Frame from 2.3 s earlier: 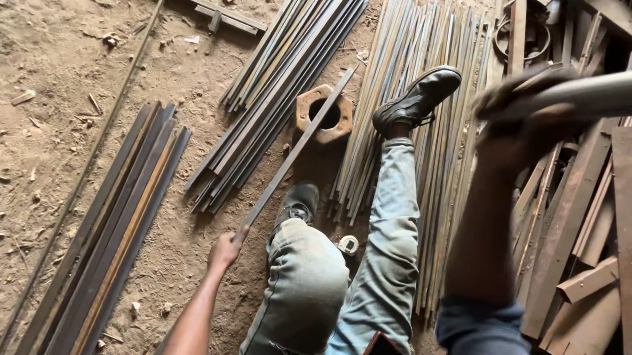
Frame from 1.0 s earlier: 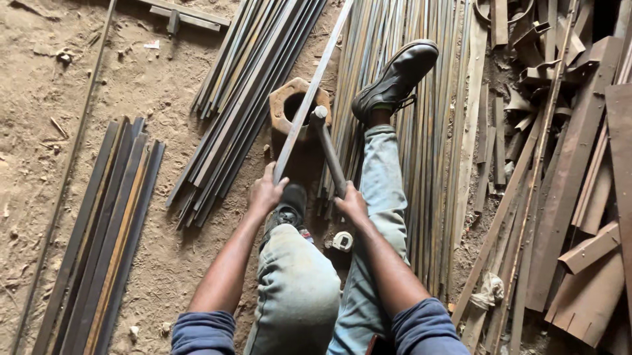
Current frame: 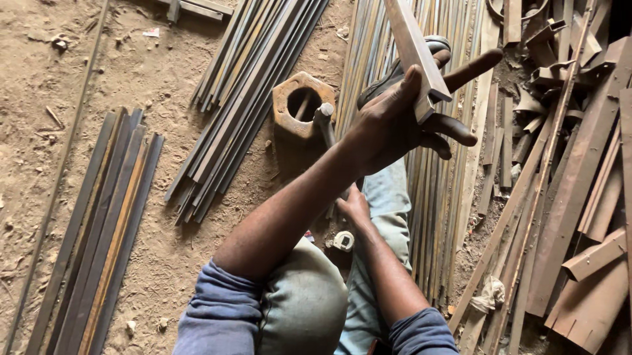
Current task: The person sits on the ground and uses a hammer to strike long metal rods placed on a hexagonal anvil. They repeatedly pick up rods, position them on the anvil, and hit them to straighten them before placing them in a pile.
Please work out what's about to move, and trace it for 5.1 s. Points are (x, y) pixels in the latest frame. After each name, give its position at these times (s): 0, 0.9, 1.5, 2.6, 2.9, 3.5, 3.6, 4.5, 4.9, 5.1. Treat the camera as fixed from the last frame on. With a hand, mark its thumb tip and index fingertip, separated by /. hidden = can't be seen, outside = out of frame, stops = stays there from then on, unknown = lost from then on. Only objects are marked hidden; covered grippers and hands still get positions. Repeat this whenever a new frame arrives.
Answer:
hammer: (329, 136) (511, 38) (349, 125) (332, 149) (339, 159) (335, 145) (335, 144) (484, 55) (341, 122) (331, 138)
long metal angle rod: (410, 39) (314, 87) (314, 85) (399, 38) (382, 50) (287, 141) (296, 130) (258, 188) (242, 206) (235, 228)
left hand: (403, 70)/(445, 50) (281, 173)/(264, 161) (285, 173)/(270, 169) (410, 59)/(417, 61) (392, 63)/(394, 60) (255, 231)/(244, 228) (261, 207)/(253, 218) (230, 242)/(223, 260) (225, 258)/(222, 274) (230, 274)/(222, 280)
right hand: (337, 197)/(346, 182) (455, 97)/(438, 81) (346, 168)/(355, 167) (337, 185)/(352, 185) (337, 188)/(352, 186) (343, 190)/(353, 174) (342, 190)/(353, 174) (370, 106)/(379, 98) (345, 172)/(354, 161) (344, 180)/(354, 168)

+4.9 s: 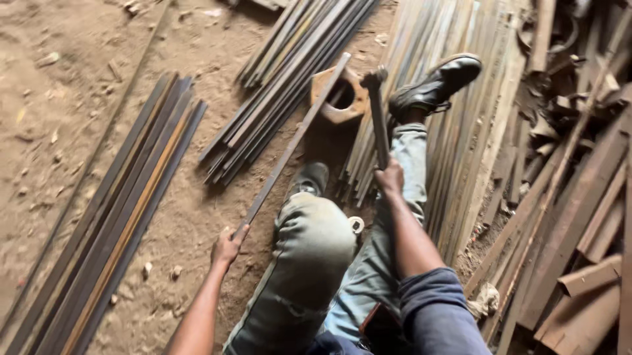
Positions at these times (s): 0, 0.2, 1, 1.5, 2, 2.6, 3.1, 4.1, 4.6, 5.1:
hammer: (379, 120) (367, 134) (373, 136) (370, 140) stops
long metal angle rod: (272, 184) (261, 204) (117, 233) (117, 233) hidden hidden hidden hidden hidden hidden
left hand: (249, 229)/(243, 244) (251, 244)/(242, 250) (117, 229)/(89, 229) (258, 151)/(241, 132) (255, 147)/(255, 148) (247, 142)/(232, 126) (243, 146)/(229, 138) (238, 165)/(223, 148) (232, 163)/(225, 155) (245, 151)/(245, 158)
right hand: (375, 169)/(384, 160) (373, 177)/(384, 166) (384, 182)/(389, 171) (375, 184)/(386, 174) (370, 187)/(383, 177) (371, 185)/(383, 175) (371, 189)/(384, 176) (376, 184)/(384, 169) (374, 184)/(382, 170) (369, 186)/(381, 176)

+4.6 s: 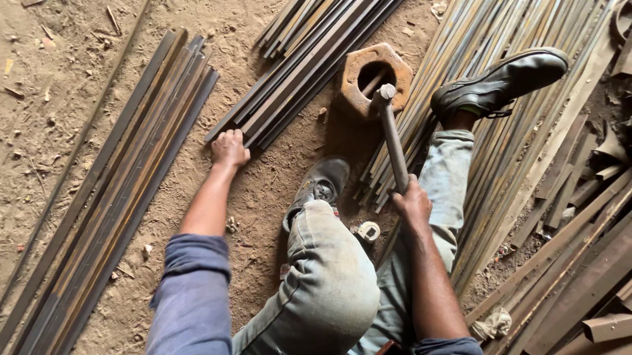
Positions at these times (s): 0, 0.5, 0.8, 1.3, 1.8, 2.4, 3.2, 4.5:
hammer: (394, 140) (393, 144) (390, 140) (385, 147) (386, 155) (383, 132) (396, 151) (395, 151)
long metal angle rod: (311, 61) (321, 70) (370, 78) (377, 69) (475, 72) (572, 69) (397, 60) (407, 50)
left hand: (243, 150)/(237, 140) (258, 145)/(258, 151) (313, 154)/(314, 175) (296, 156)/(291, 163) (394, 151)/(405, 164) (582, 127)/(629, 118) (327, 173)/(321, 171) (321, 157)/(313, 145)

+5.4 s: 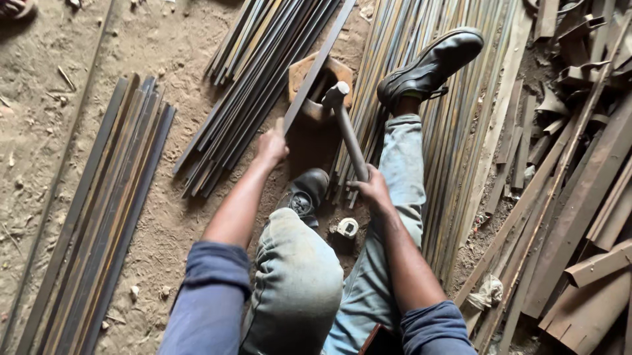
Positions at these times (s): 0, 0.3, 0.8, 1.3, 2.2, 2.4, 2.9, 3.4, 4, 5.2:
hammer: (350, 136) (382, 120) outside (455, 8) (351, 131) (354, 132) (351, 134) (354, 153) (356, 155) (417, 66)
long metal angle rod: (318, 64) (318, 71) (301, 106) (285, 133) (270, 157) (283, 124) (325, 72) (429, 35) (429, 24) (323, 65)
left hand: (286, 143)/(279, 120) (271, 161)/(273, 145) (260, 169)/(254, 183) (248, 192)/(243, 202) (229, 219)/(229, 227) (260, 174)/(251, 151) (288, 152)/(290, 167) (415, 62)/(460, 58) (408, 48)/(458, 47) (296, 150)/(284, 145)
right hand: (348, 183)/(357, 170) (363, 173)/(372, 167) (520, 34)/(554, 10) (412, 58)/(420, 45) (351, 174)/(355, 167) (351, 177)/(355, 171) (349, 180)/(352, 174) (347, 181)/(351, 173) (348, 182)/(352, 176) (355, 134)/(360, 129)

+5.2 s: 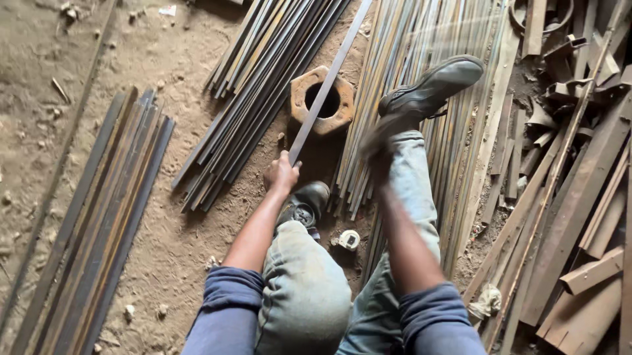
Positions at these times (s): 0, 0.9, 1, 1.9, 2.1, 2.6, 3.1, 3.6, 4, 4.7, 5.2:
hammer: (425, 89) (363, 136) (364, 143) (352, 144) (353, 140) (351, 155) (353, 160) (371, 153) (593, 116) (350, 145) (342, 153)
long metal angle rod: (329, 81) (315, 110) (312, 113) (441, 111) (441, 113) (318, 117) (352, 58) (341, 84) (298, 137) (280, 163) (244, 80)
left hand: (299, 165)/(287, 159) (264, 226)/(256, 216) (264, 229)/(253, 222) (449, 167)/(501, 155) (448, 161)/(507, 139) (305, 192)/(288, 181) (301, 141)/(302, 124) (288, 167)/(285, 157) (255, 197)/(249, 207) (247, 212)/(242, 222) (221, 193)/(227, 207)
right hand: (361, 152)/(367, 147) (357, 180)/(360, 172) (357, 190)/(364, 178) (351, 192)/(359, 180) (352, 190)/(358, 176) (347, 200)/(355, 191) (346, 197)/(354, 200) (356, 189)/(359, 194) (592, 144)/(564, 106) (351, 174)/(359, 177) (344, 180)/(353, 186)

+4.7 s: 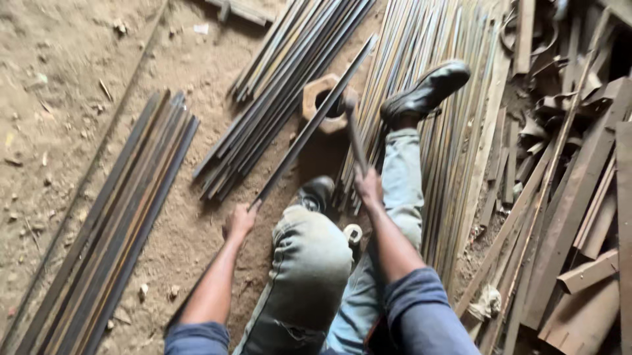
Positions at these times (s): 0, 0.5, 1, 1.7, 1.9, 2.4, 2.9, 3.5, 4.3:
hammer: (357, 138) (349, 146) (348, 146) (346, 149) (344, 148) (345, 147) (346, 149) (349, 151) (347, 144)
long metal angle rod: (291, 156) (264, 71) (158, 118) (275, 129) (304, 97) (316, 78) (308, 83) (317, 84) (340, 80)
left hand: (259, 199)/(254, 209) (239, 167)/(243, 184) (77, 119)/(115, 118) (275, 121)/(295, 123) (295, 135)/(271, 107) (242, 188)/(230, 159) (230, 182)/(223, 174) (235, 167)/(220, 167) (279, 181)/(277, 155)
right hand: (357, 164)/(365, 170) (351, 171)/(359, 178) (350, 173)/(359, 179) (348, 176)/(356, 183) (345, 177)/(355, 184) (346, 176)/(355, 184) (348, 177)/(355, 186) (350, 177)/(358, 186) (340, 173)/(346, 169)

